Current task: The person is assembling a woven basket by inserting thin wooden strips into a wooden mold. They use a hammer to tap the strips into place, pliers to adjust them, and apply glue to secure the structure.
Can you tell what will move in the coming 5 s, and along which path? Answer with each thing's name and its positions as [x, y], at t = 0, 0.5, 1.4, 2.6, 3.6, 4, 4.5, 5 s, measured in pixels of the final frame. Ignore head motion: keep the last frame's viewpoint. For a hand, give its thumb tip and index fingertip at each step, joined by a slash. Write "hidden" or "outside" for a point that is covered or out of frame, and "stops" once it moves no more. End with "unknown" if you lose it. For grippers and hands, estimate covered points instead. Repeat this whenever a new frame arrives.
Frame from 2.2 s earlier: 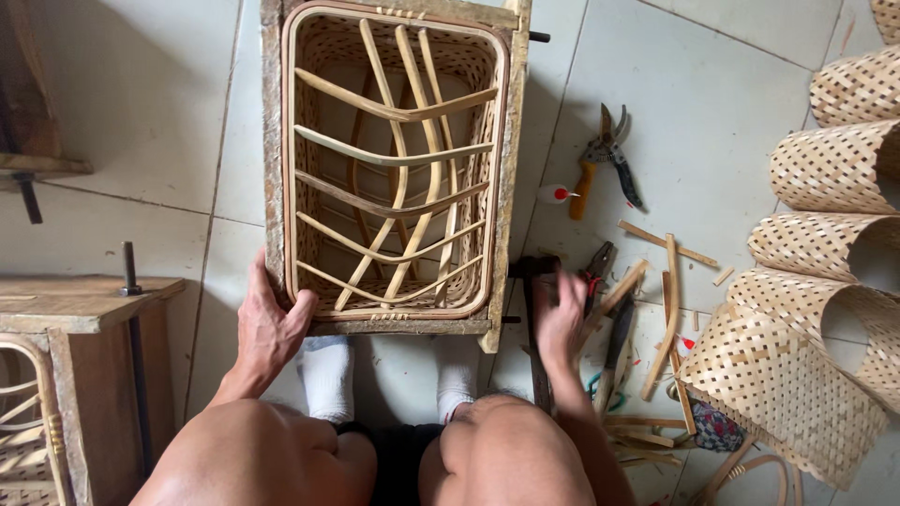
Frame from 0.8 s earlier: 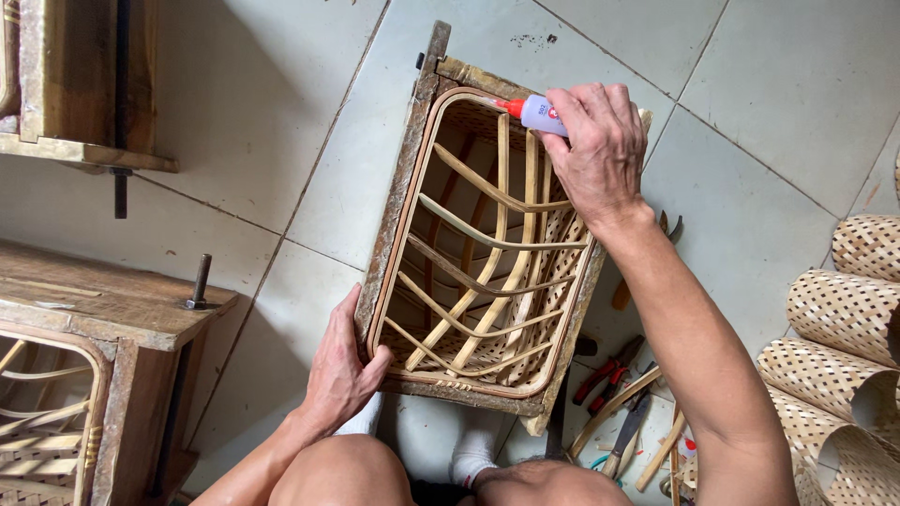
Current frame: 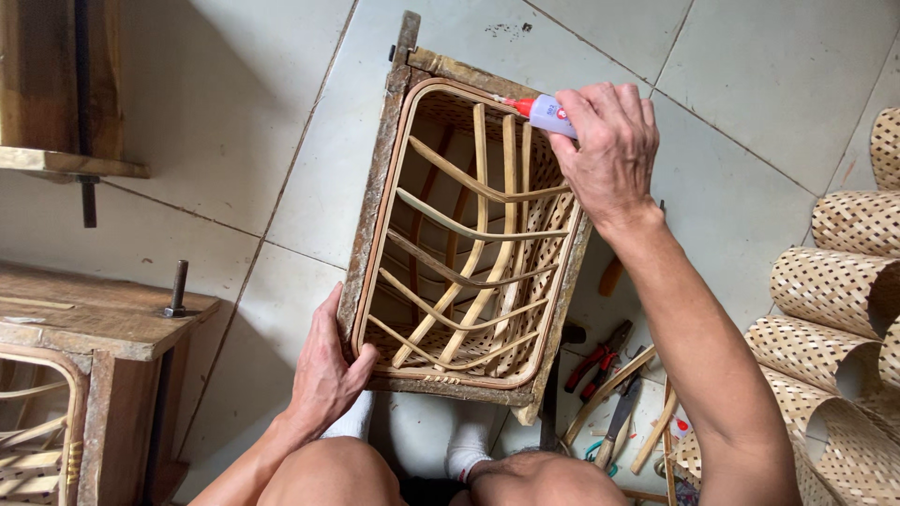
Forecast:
wooden mold with woven basket: [475, 232] [476, 229] [474, 235] [473, 237] [486, 234] [488, 234] [492, 235] [496, 237]
glue bottle with red nozzle: [548, 114] [579, 125] [625, 147] [614, 239] [594, 329] [591, 334] [577, 383] [566, 413]
left hand: [365, 344]/[334, 283] [365, 343]/[337, 281] [367, 344]/[338, 284] [369, 349]/[343, 288] [380, 350]/[353, 287] [381, 353]/[353, 290] [387, 353]/[359, 290] [392, 347]/[365, 289]
right hand: [555, 123]/[563, 103] [580, 134]/[591, 115] [627, 155]/[640, 145] [617, 241]/[606, 250] [597, 329]/[587, 333] [597, 336]/[583, 343] [576, 385]/[568, 388] [564, 414]/[558, 422]

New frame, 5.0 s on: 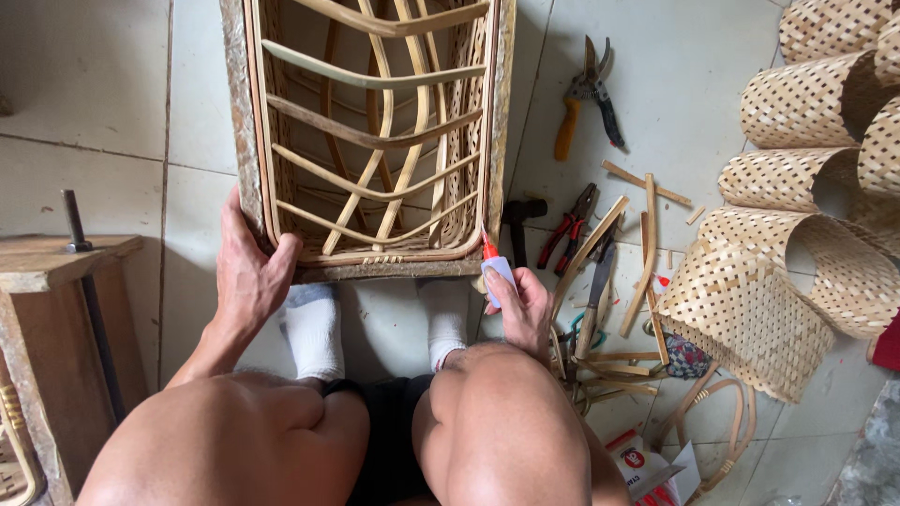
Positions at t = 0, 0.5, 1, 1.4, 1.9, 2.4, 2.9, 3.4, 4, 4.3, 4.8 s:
wooden mold with woven basket: [373, 96] [371, 106] [377, 112] [372, 109] [363, 108] [357, 98] [359, 94] [355, 89] [358, 95] [355, 94] [335, 81]
glue bottle with red nozzle: [496, 274] [520, 270] [514, 254] [503, 258] [471, 267] [433, 264] [381, 266] [347, 269] [388, 250] [581, 173] [506, 162]
left hand: [289, 235]/[242, 177] [306, 280]/[240, 210] [306, 282]/[240, 210] [304, 281]/[239, 212] [301, 282]/[234, 212] [300, 281]/[235, 213] [291, 278]/[237, 215] [292, 280]/[237, 215] [302, 291]/[222, 215] [263, 278]/[202, 203] [214, 261]/[212, 270]
right hand: [492, 275]/[493, 287] [516, 284]/[527, 247] [526, 265]/[520, 234] [509, 272]/[508, 240] [478, 278]/[472, 251] [442, 277]/[433, 248] [395, 281]/[377, 247] [359, 285]/[341, 252] [395, 265]/[391, 232] [552, 180]/[566, 163] [482, 167]/[500, 147]

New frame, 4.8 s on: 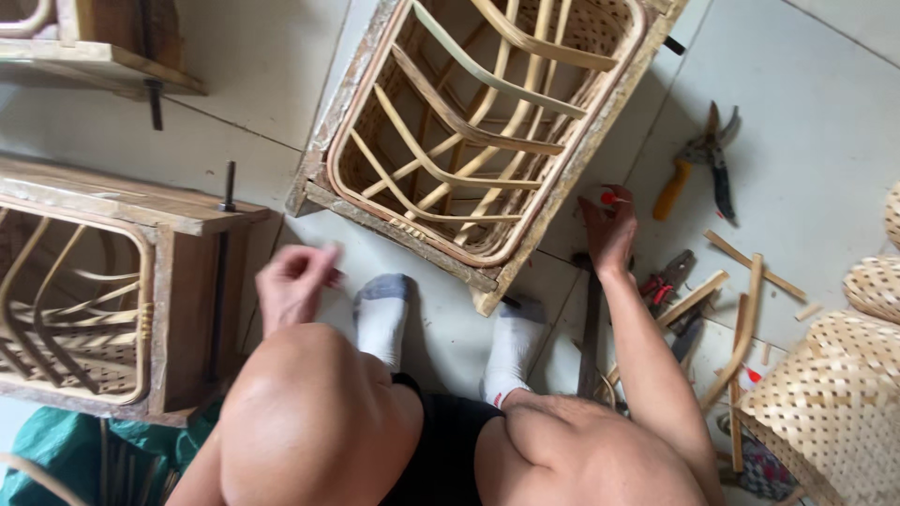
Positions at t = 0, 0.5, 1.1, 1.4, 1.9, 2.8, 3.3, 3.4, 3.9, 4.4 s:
red-handled pliers: [662, 284] [662, 284] [657, 290] [680, 299] [449, 243] [425, 229] [419, 210] [374, 190] [285, 156] [325, 170]
left hand: [329, 245]/[323, 252] [377, 230]/[372, 252] [375, 229]/[375, 249] [378, 226]/[374, 253] [379, 224]/[374, 254] [379, 223]/[376, 252] [375, 225]/[369, 253] [376, 224]/[367, 252] [379, 221]/[372, 252] [374, 220]/[376, 248]
right hand: [582, 202]/[605, 185] [598, 306]/[616, 297] [624, 309]/[665, 302] [660, 311]/[656, 313] [537, 281]/[510, 240] [519, 254]/[497, 241] [534, 243]/[488, 211] [502, 215]/[454, 186] [397, 148]/[401, 145] [455, 186]/[427, 163]

